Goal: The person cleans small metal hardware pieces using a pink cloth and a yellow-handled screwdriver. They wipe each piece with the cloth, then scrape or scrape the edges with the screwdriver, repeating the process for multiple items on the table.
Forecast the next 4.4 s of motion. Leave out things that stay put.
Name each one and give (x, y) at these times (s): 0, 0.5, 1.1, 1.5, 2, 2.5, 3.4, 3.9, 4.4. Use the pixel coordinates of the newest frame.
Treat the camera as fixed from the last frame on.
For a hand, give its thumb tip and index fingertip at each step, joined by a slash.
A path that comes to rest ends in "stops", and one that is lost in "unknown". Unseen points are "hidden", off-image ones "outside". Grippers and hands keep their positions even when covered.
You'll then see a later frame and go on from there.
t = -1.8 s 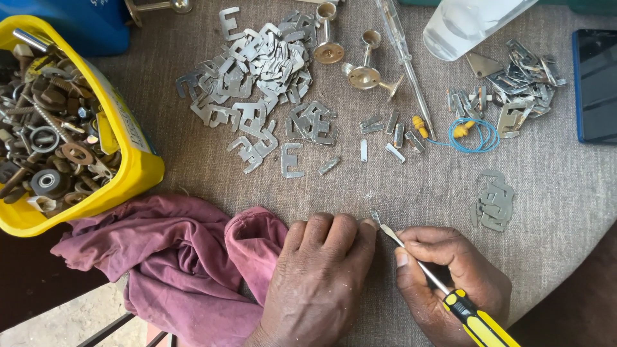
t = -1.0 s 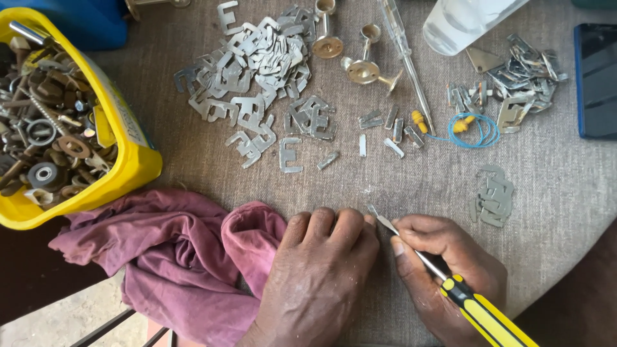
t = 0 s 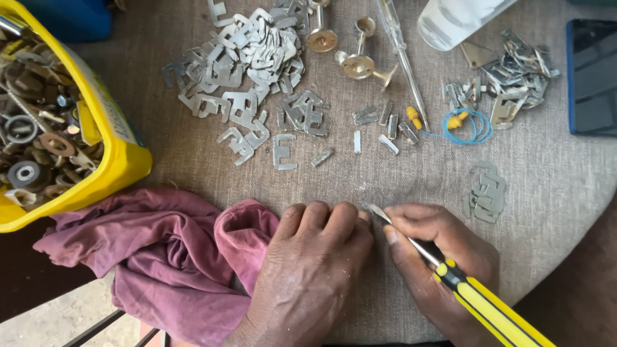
yellow and black screwdriver: (450, 274) (453, 275) (452, 273) (455, 286) (441, 284) (445, 276) (436, 272) (426, 263) (439, 265)
E-shaped metal plate: (365, 208) (366, 210) (366, 208) (363, 207) (359, 204) (359, 205) (357, 208) (351, 206) (357, 209)
left hand: (364, 257)/(362, 226) (362, 255)/(359, 228) (360, 251)/(358, 228) (357, 245)/(359, 218) (357, 245)/(357, 214) (359, 243)/(355, 220) (356, 246)/(347, 240) (356, 241)/(344, 243) (358, 241)/(346, 244)
right hand: (392, 230)/(392, 224) (390, 234)/(391, 226) (392, 229)/(392, 225) (392, 235)/(396, 233) (384, 234)/(392, 229) (385, 230)/(386, 223) (374, 230)/(379, 222) (367, 222)/(369, 219) (375, 225)/(378, 218)

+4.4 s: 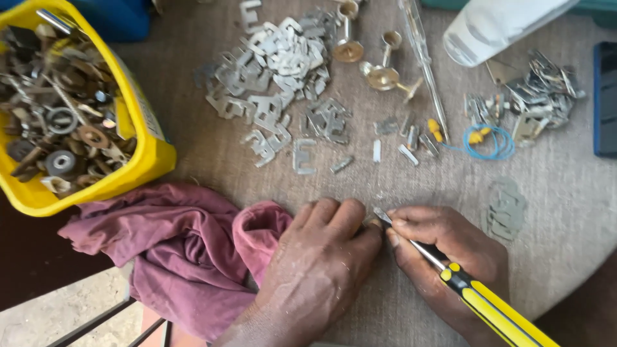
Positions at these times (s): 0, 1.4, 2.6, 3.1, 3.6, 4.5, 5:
yellow and black screwdriver: (456, 278) (466, 275) (461, 267) (463, 274) (461, 269) (466, 273) (462, 262)

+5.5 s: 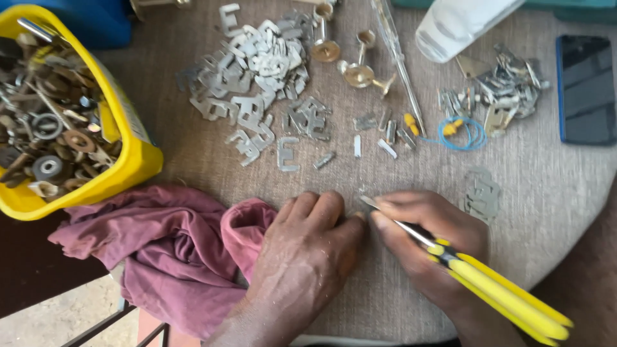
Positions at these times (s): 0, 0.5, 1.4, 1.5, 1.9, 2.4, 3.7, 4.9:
yellow and black screwdriver: (443, 253) (474, 271) (449, 270) (448, 268) (447, 259) (453, 255) (446, 246) (434, 234)
E-shaped metal plate: (361, 204) (352, 216) (355, 218) stops
left hand: (362, 240)/(345, 242) (335, 214)/(344, 204) (350, 229)/(357, 220) (354, 230)/(354, 227) (353, 230)/(352, 229) (356, 231)/(352, 231) (358, 237)/(353, 230) (355, 227)/(354, 226)
right hand: (378, 216)/(378, 210) (406, 233)/(408, 225) (388, 234)/(391, 226) (388, 232)/(391, 224) (388, 226)/(388, 222) (389, 225)/(389, 221) (384, 220)/(382, 211) (376, 213)/(374, 208)

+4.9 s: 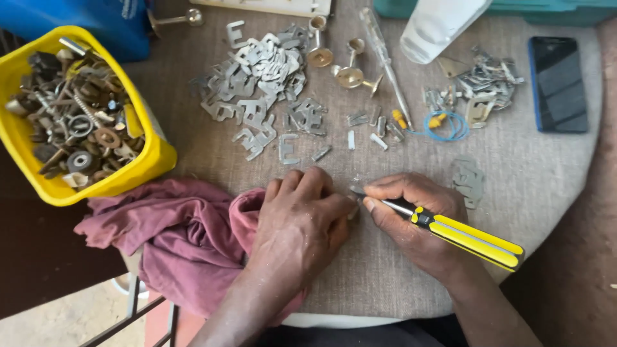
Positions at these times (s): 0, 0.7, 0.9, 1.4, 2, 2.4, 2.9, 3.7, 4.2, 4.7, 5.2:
yellow and black screwdriver: (423, 218) (430, 219) (455, 228) (440, 232) (465, 234) (453, 241) (429, 246) (430, 241) (431, 237) (441, 243) (387, 186)
left hand: (350, 215)/(350, 214) (353, 221)/(353, 213) (352, 217)/(352, 215) (350, 211)/(352, 201) (357, 216)/(345, 208) (353, 214)/(361, 202) (363, 218)/(349, 226) (364, 212)/(351, 215) (363, 212)/(349, 211) (365, 208)/(350, 213) (344, 202)/(360, 184)
right hand: (369, 201)/(367, 196) (376, 202)/(373, 194) (393, 208)/(393, 206) (382, 209)/(384, 203) (397, 208)/(398, 204) (391, 214)/(390, 210) (380, 213)/(383, 207) (381, 209)/(383, 207) (378, 207)/(382, 207) (386, 214)/(384, 212) (386, 216)/(430, 242)

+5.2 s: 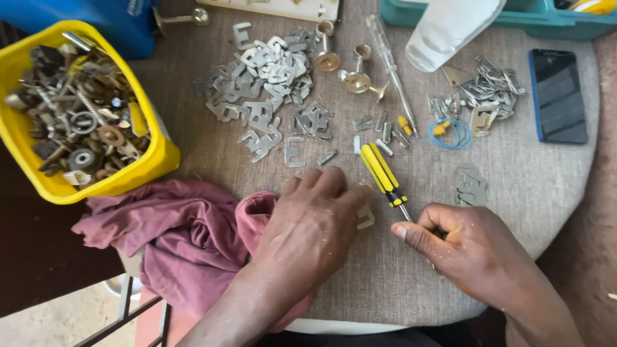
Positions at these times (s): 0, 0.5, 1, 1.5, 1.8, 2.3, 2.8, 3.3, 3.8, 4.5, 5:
yellow and black screwdriver: (395, 198) (391, 193) (481, 251) (441, 276) (446, 273) (443, 269) (452, 270) (441, 268) (466, 269) (468, 272) (432, 285)
left hand: (354, 214)/(369, 196) (357, 213)/(349, 215) (371, 225)/(360, 225) (366, 228)/(353, 228) (367, 226)/(354, 229) (366, 219)/(348, 232) (362, 215)/(350, 225) (364, 219)/(354, 225) (365, 223)/(355, 224) (362, 236)/(367, 217) (367, 230)/(363, 210)
right hand: (394, 228)/(438, 255) (397, 228)/(416, 248) (419, 255)/(440, 243) (394, 245)/(401, 239) (397, 244)/(403, 242) (395, 241)/(399, 239) (401, 244)/(401, 242) (394, 241)/(398, 240) (410, 241)/(415, 239) (412, 250)/(416, 246) (390, 249)/(396, 249)

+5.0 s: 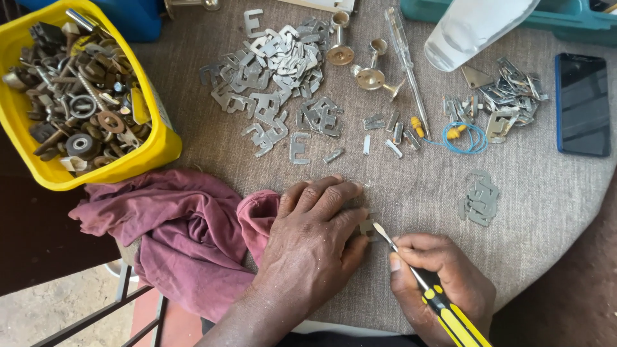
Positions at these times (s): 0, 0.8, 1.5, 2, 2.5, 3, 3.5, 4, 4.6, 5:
yellow and black screwdriver: (436, 299) (435, 297) (432, 296) (432, 292) (440, 292) (448, 284) (484, 241) (382, 232) stops
E-shaped metal plate: (366, 228) (364, 223) (366, 224) (370, 228) (369, 225) (378, 213) (375, 211) (360, 252) (342, 229) (343, 245)
pink cloth: (177, 237) (177, 237) (177, 237) (177, 237) (177, 237) (177, 237) (177, 237) (177, 237) (223, 260) (216, 256)
left hand: (370, 234)/(367, 213) (366, 232)/(367, 215) (366, 233)/(366, 218) (367, 231)/(365, 220) (367, 235)/(366, 213) (370, 218)/(371, 212) (382, 229)/(372, 202) (351, 270)/(355, 249) (286, 224)/(272, 231) (297, 257)/(326, 243)
right hand: (393, 256)/(400, 257) (392, 254)/(398, 255) (391, 252)/(397, 253) (393, 247)/(398, 248) (395, 250)/(402, 251) (401, 241)/(407, 243) (437, 239)/(438, 256) (370, 291)/(367, 254) (352, 248)/(352, 249) (349, 258)/(346, 255)

